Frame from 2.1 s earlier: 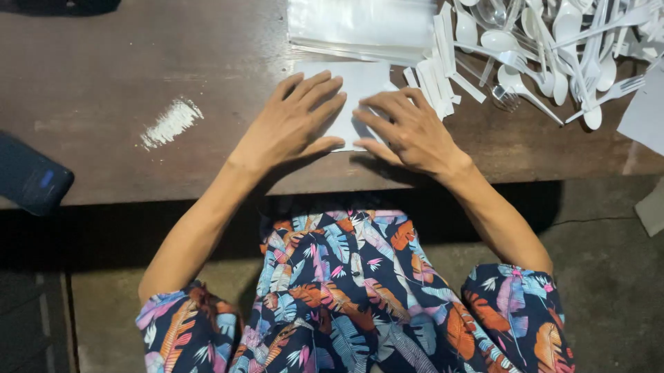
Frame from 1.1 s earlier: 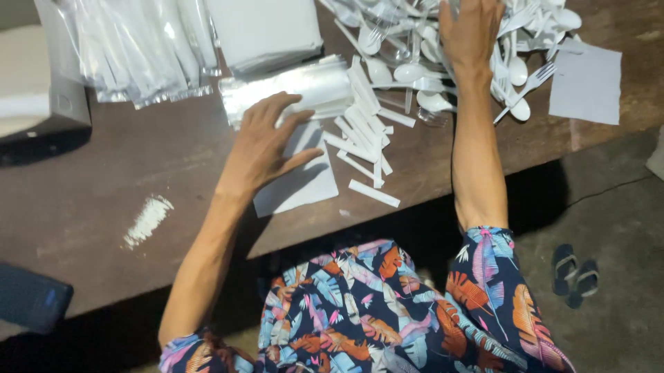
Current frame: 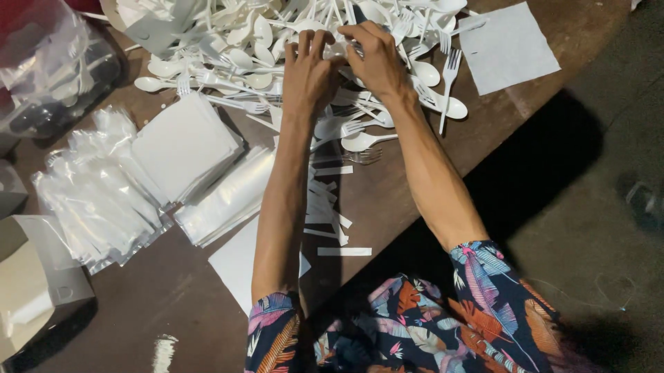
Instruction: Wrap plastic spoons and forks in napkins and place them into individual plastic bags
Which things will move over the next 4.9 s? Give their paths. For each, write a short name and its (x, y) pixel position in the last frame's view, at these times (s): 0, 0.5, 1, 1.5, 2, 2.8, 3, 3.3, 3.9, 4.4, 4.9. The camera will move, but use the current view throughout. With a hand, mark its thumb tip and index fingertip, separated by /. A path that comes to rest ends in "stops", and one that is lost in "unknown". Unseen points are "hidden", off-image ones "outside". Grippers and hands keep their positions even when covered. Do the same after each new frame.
white plastic spoon: hidden (263, 49) (232, 116) (197, 199) (233, 199) (219, 219) (206, 215) (207, 212) (203, 214) (212, 213) (209, 224)
white plastic fork: hidden (322, 29) (313, 63) (209, 184) (239, 197) (221, 218) (209, 214) (210, 210) (207, 212) (212, 212) (209, 224)
left hand: (334, 72)/(343, 61) (303, 70)/(313, 57) (234, 129)/(230, 119) (201, 208)/(199, 198) (232, 215)/(225, 204) (191, 214)/(187, 206) (170, 220)/(170, 213) (173, 224)/(171, 213) (179, 226)/(177, 214) (159, 228)/(175, 210) (173, 226)/(174, 219)
right hand: (347, 45)/(339, 26) (356, 27)/(348, 17) (321, 40)/(326, 22) (194, 160)/(194, 146) (218, 171)/(219, 165) (210, 224)/(200, 200) (208, 221)/(202, 207) (214, 212)/(208, 199) (204, 218)/(195, 207) (206, 219)/(201, 206) (206, 234)/(200, 219)

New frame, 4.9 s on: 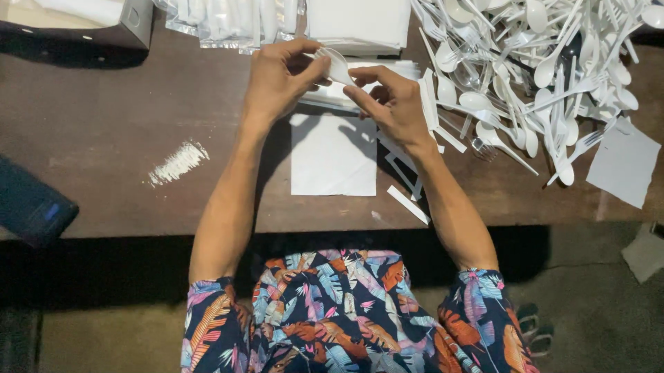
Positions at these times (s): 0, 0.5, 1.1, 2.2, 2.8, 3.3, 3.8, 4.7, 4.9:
white paper napkin: (333, 155) (333, 155) (333, 155) (338, 154) (329, 164) (336, 154) (341, 154) (331, 168) (333, 169)
white plastic spoon: (355, 87) (327, 130) (326, 150) (330, 148) (321, 142) (330, 148) (330, 147) (317, 137) (312, 131)
white plastic fork: (356, 87) (328, 130) (327, 150) (331, 148) (321, 142) (331, 148) (331, 147) (317, 137) (312, 131)
left hand: (329, 58)/(330, 54) (307, 95)/(302, 100) (303, 120)/(299, 120) (296, 124)/(295, 124) (302, 123)/(296, 121) (303, 125)/(298, 123) (300, 125)/(294, 124) (300, 126)/(296, 112) (326, 140)/(311, 106)
right hand: (347, 93)/(349, 75) (350, 116)/(350, 108) (361, 127)/(365, 118) (352, 128)/(351, 105) (318, 175)/(313, 157) (350, 116)/(354, 110) (361, 129)/(371, 125) (326, 159)/(319, 150) (329, 159)/(322, 155)

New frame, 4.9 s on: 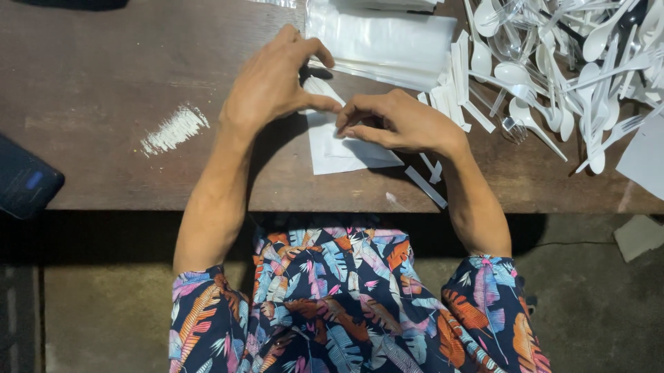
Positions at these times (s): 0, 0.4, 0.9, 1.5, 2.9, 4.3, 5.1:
white paper napkin: (348, 144) (350, 137) (348, 138) (354, 78) (343, 80) (335, 67) (342, 49)
white plastic spoon: (326, 97) (341, 105) (338, 105) (357, 63) (347, 41) (330, 23) (342, 7)
white plastic fork: (326, 97) (341, 105) (338, 105) (357, 63) (347, 41) (330, 23) (342, 7)
left hand: (341, 110)/(325, 67) (342, 115)/(332, 87) (340, 114)/(332, 87) (371, 63)/outside (350, 56)/(347, 24) (343, 33)/(333, 14) (325, 27)/(325, 2)
right hand: (345, 134)/(337, 128) (353, 119)/(358, 109) (348, 128)/(363, 120) (369, 86)/(379, 81) (369, 89)/(364, 61) (358, 93)/(356, 81) (369, 84)/(369, 74)

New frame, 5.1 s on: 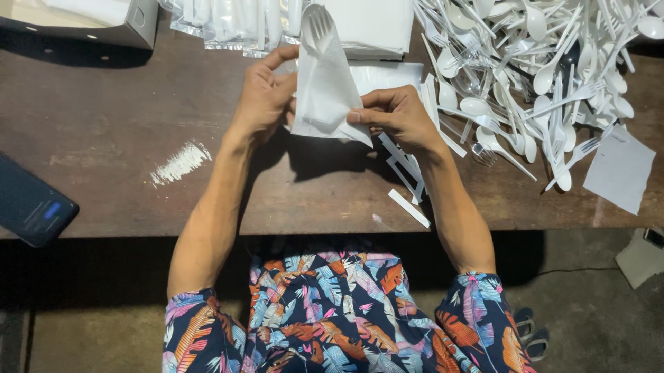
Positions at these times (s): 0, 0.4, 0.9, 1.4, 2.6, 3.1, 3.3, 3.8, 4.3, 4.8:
white paper napkin: (326, 91) (330, 92) (334, 104) (333, 77) (330, 95) (324, 83) (324, 77) (341, 91) (346, 99) (347, 97)
white plastic spoon: (324, 60) (323, 61) (318, 71) (333, 49) (311, 68) (296, 59) (294, 60) (318, 71) (324, 79) (327, 75)
white plastic fork: (324, 60) (323, 61) (318, 71) (333, 49) (311, 68) (296, 59) (294, 60) (318, 71) (324, 79) (327, 75)
left hand: (311, 75)/(310, 56) (320, 100)/(322, 69) (320, 90)/(332, 60) (327, 89)/(316, 71) (324, 79)/(329, 67) (311, 61)/(314, 68) (305, 59)/(306, 72) (328, 76)/(327, 82) (334, 82)/(332, 90) (340, 87)/(336, 83)
right hand: (350, 118)/(350, 111) (350, 118)/(350, 113) (347, 128)/(344, 117) (349, 101)/(350, 90) (340, 122)/(337, 115) (322, 130)/(340, 97) (336, 108)/(339, 104) (334, 108)/(338, 85) (338, 103)/(339, 89) (355, 90)/(350, 99)

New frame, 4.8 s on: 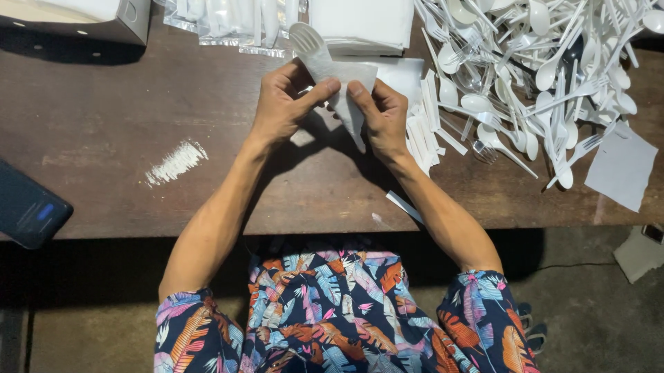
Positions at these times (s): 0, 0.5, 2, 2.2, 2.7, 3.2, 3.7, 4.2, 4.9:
white paper napkin: (344, 93) (331, 95) (336, 96) (336, 95) (337, 86) (344, 81) (340, 87) (338, 89) (297, 62)
white plastic spoon: (324, 72) (318, 72) (333, 71) (332, 72) (335, 60) (344, 52) (339, 57) (335, 61) (288, 36)
white plastic fork: (324, 72) (318, 72) (333, 71) (332, 72) (335, 60) (344, 52) (339, 57) (335, 61) (288, 36)
left hand: (338, 83)/(333, 80) (332, 81)/(327, 70) (340, 90)/(332, 85) (339, 91)/(332, 84) (346, 89)/(341, 87) (323, 67)/(327, 80) (333, 82)/(323, 72) (348, 89)/(353, 91) (295, 43)/(314, 49)
right hand: (353, 86)/(348, 95) (333, 101)/(341, 83) (333, 105)/(334, 89) (331, 106)/(332, 91) (332, 103)/(334, 94) (337, 96)/(337, 90) (334, 101)/(334, 96) (336, 107)/(336, 97) (329, 116)/(327, 111)

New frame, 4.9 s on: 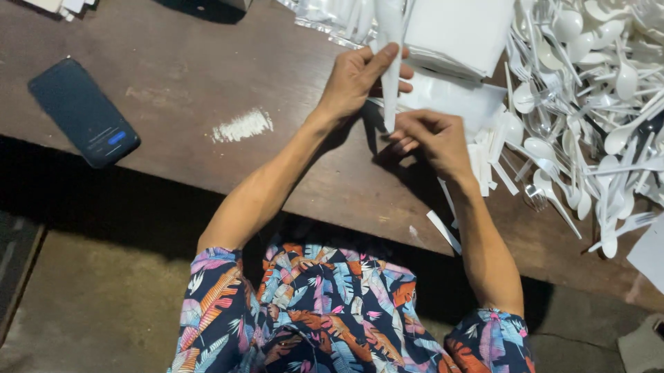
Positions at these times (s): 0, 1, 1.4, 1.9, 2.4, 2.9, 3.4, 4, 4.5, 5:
white paper napkin: (390, 62) (427, 107) (424, 107) (425, 106) (423, 115) (466, 95) (502, 88) (511, 88) (501, 93) (496, 100)
white plastic spoon: (390, 36) (449, 86) (447, 88) (448, 86) (445, 90) (496, 77) (533, 78) (548, 72) (538, 72) (531, 75)
white plastic fork: (390, 36) (449, 86) (447, 88) (448, 86) (445, 90) (496, 77) (533, 78) (548, 72) (538, 72) (531, 75)
left hand: (397, 45)/(409, 55) (417, 90)/(426, 103) (428, 103)/(426, 91) (425, 97)/(423, 89) (427, 101)/(420, 81) (434, 119)/(437, 124) (432, 119)/(437, 107) (423, 102)/(434, 98) (436, 119)/(444, 114) (440, 126)/(418, 110)
right hand: (399, 121)/(396, 117) (441, 92)/(438, 96) (442, 94)/(439, 98) (441, 96)/(437, 96) (436, 95)/(433, 98) (489, 76)/(482, 82) (541, 70)/(529, 76) (545, 69)/(535, 76) (537, 71)/(531, 76) (529, 76)/(522, 75)

